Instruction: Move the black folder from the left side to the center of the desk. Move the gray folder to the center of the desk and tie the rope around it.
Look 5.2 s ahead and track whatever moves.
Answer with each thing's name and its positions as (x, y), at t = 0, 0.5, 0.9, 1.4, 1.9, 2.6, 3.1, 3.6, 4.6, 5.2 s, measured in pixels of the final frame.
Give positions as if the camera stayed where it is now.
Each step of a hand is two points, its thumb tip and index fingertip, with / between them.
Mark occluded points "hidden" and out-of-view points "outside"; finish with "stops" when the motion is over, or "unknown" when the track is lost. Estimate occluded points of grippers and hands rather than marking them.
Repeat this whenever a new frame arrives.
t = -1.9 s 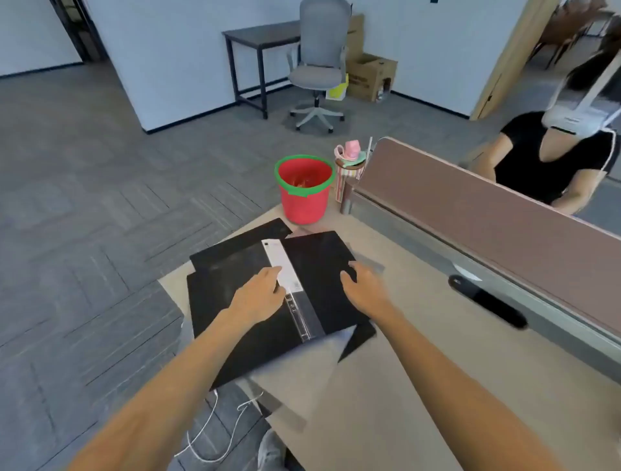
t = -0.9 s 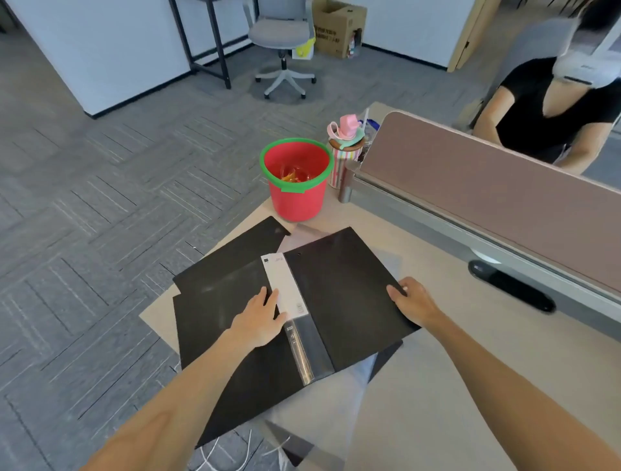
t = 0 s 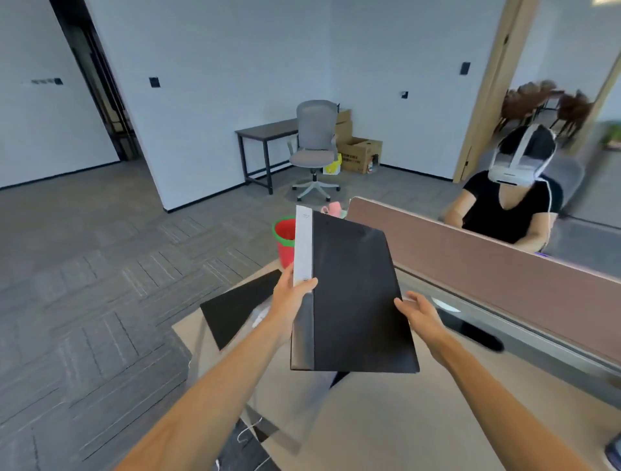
black folder with white spine label: (349, 296) (449, 400) outside outside stops
translucent gray folder with string tie: (286, 388) (286, 388) (286, 388) (286, 388) (286, 388) (292, 339) (348, 288) (387, 344) (330, 348) (352, 351)
left hand: (319, 278)/(304, 263) (400, 362)/(398, 357) (429, 422)/(439, 427) (388, 408)/(393, 410) (283, 351)/(289, 351) (266, 309)/(265, 293) (304, 261)/(302, 257) (361, 343)/(357, 336) (300, 332)/(310, 317) (340, 352)/(347, 337)
right hand: (397, 299)/(402, 294) (499, 421)/(508, 421) outside (452, 434)/(454, 421) (342, 367)/(341, 362) (345, 355)/(351, 341) (407, 309)/(411, 301) (385, 380)/(385, 371) (395, 390)/(396, 378) (439, 391)/(427, 374)

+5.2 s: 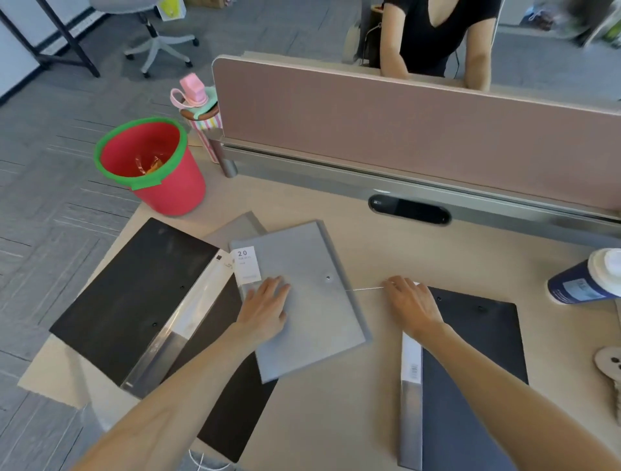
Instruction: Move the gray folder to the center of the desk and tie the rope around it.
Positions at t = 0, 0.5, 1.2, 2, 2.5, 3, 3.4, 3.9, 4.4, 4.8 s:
left hand: (285, 308)/(287, 284) (326, 315)/(313, 262) (317, 317)/(311, 262) (312, 323)/(313, 268) (318, 335)/(307, 274) (313, 340)/(304, 278) (315, 337)/(303, 275) stops
right hand: (406, 303)/(388, 286) (373, 284)/(373, 284) (388, 273)/(391, 269) (369, 284)/(372, 280) (351, 310)/(351, 321) (323, 293)/(326, 305) (347, 295)/(353, 300) (341, 320)/(341, 315) (344, 290)/(346, 294) (350, 305)/(350, 313)

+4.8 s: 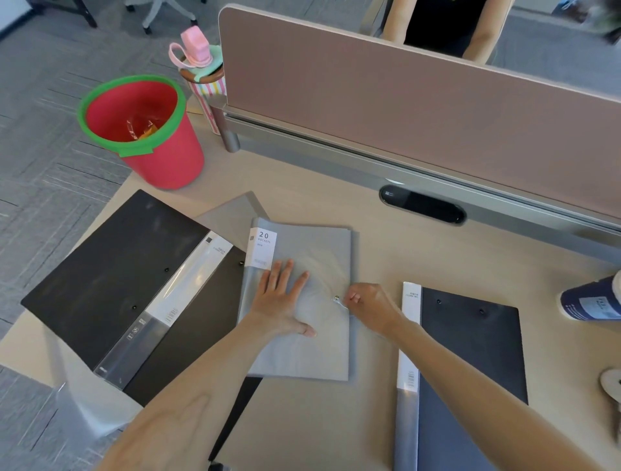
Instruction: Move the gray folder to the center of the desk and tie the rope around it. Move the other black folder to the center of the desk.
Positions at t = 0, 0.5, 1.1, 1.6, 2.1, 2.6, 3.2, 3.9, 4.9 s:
translucent gray folder with string tie: (296, 299) (298, 300) (300, 301) (299, 316) (415, 348) (476, 415) (507, 382) (486, 345) (486, 345)
black folder with white spine label: (165, 311) (165, 311) (165, 311) (165, 311) (165, 311) (165, 311) (165, 311) (165, 311) (125, 337)
left hand: (314, 332)/(305, 268) (314, 331)/(307, 268) (314, 330)/(307, 269) (267, 301)/(249, 286) (376, 322)/(378, 307) (430, 393)/(442, 379) (470, 364)/(460, 325) (206, 357)/(215, 323) (131, 346)/(74, 287)
right hand: (351, 302)/(350, 312) (343, 304)/(347, 307) (356, 317)/(352, 313) (349, 313)/(360, 298) (487, 357)/(497, 338) (517, 402)/(519, 391) (543, 370)/(549, 352) (272, 320)/(269, 329) (176, 268)/(155, 269)

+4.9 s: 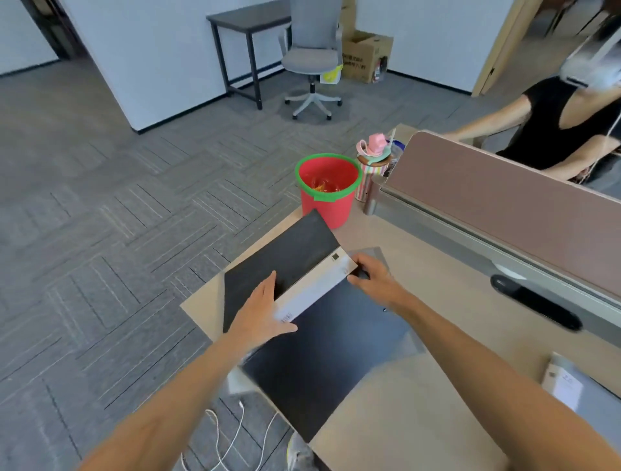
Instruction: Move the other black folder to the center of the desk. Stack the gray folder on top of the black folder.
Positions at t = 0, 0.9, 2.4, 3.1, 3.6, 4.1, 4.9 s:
translucent gray folder with string tie: (587, 398) (587, 398) outside (443, 378) (462, 395) (586, 465) (611, 460)
black folder with white spine label: (306, 316) (457, 352) (482, 398) (535, 375) hidden hidden hidden
left hand: (300, 325)/(275, 272) (407, 316)/(395, 301) (616, 470)/(583, 446) (420, 370)/(408, 358) (439, 369)/(431, 350) (561, 424)/(538, 404) (462, 397)/(458, 386)
right hand: (353, 280)/(346, 275) (511, 350)/(520, 328) outside (503, 408)/(511, 396) (506, 429)/(512, 425) outside (525, 408)/(515, 393)

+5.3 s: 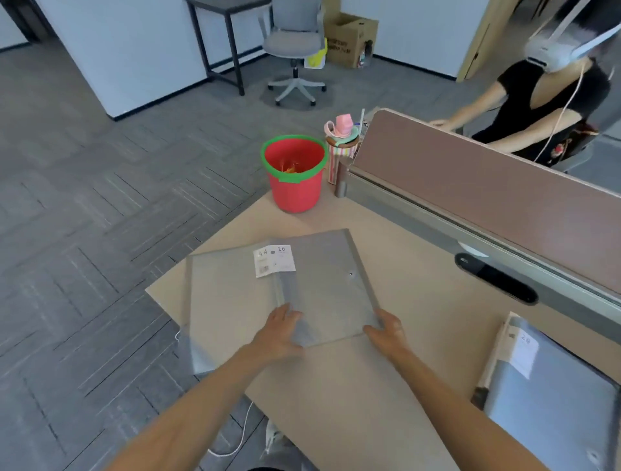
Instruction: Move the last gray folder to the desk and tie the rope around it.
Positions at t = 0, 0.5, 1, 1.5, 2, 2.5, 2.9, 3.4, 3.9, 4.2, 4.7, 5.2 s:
translucent gray folder with string tie: (281, 296) (283, 292) (304, 306) (384, 277) (423, 257) (358, 296) (333, 314) (332, 315) (335, 322) (337, 322) (334, 321) (331, 320)
left hand: (304, 350)/(298, 314) (284, 339)/(301, 298) (295, 344)/(317, 319) (386, 329)/(360, 301) (404, 287)/(404, 273) (318, 292)/(317, 282) (321, 316)/(333, 299) (338, 329)/(344, 295) (329, 328)/(338, 294) stops
right hand: (363, 328)/(368, 317) (370, 324)/(379, 328) (400, 319)/(402, 327) (497, 329)/(489, 312) (510, 339)/(518, 322) (428, 329)/(417, 325) (402, 353)/(401, 353) (380, 335)/(375, 342) (352, 314)/(353, 323) (364, 312)/(351, 312) (384, 322)/(384, 322) (394, 351)/(393, 344)

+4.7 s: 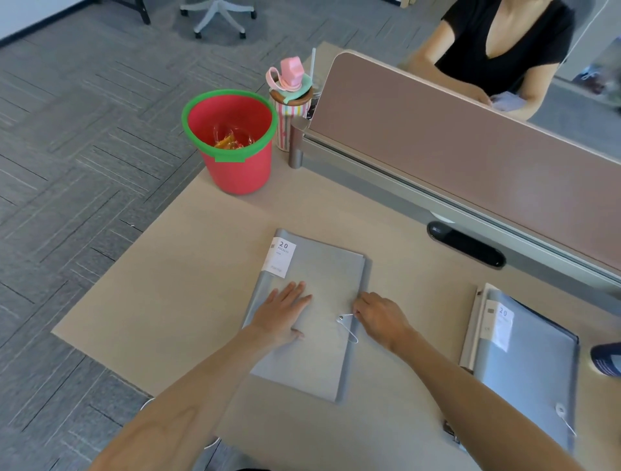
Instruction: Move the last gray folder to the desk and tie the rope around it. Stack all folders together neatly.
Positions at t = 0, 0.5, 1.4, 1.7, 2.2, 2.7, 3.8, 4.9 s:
translucent gray folder with string tie: (306, 313) (305, 313) (307, 313) (305, 316) (305, 315) (307, 317) (426, 355) (539, 402)
left hand: (304, 333)/(309, 291) (303, 332)/(309, 292) (301, 331)/(309, 291) (302, 330)/(309, 292) (302, 329)/(309, 291) (301, 328)/(309, 292) (390, 305)/(399, 307) (526, 391)/(490, 371)
right hand: (363, 317)/(364, 317) (376, 345)/(375, 339) (335, 304)/(336, 299) (361, 321)/(359, 320) (360, 342)/(356, 331) (353, 346)/(352, 342) (489, 372)/(494, 361) (578, 441)/(582, 416)

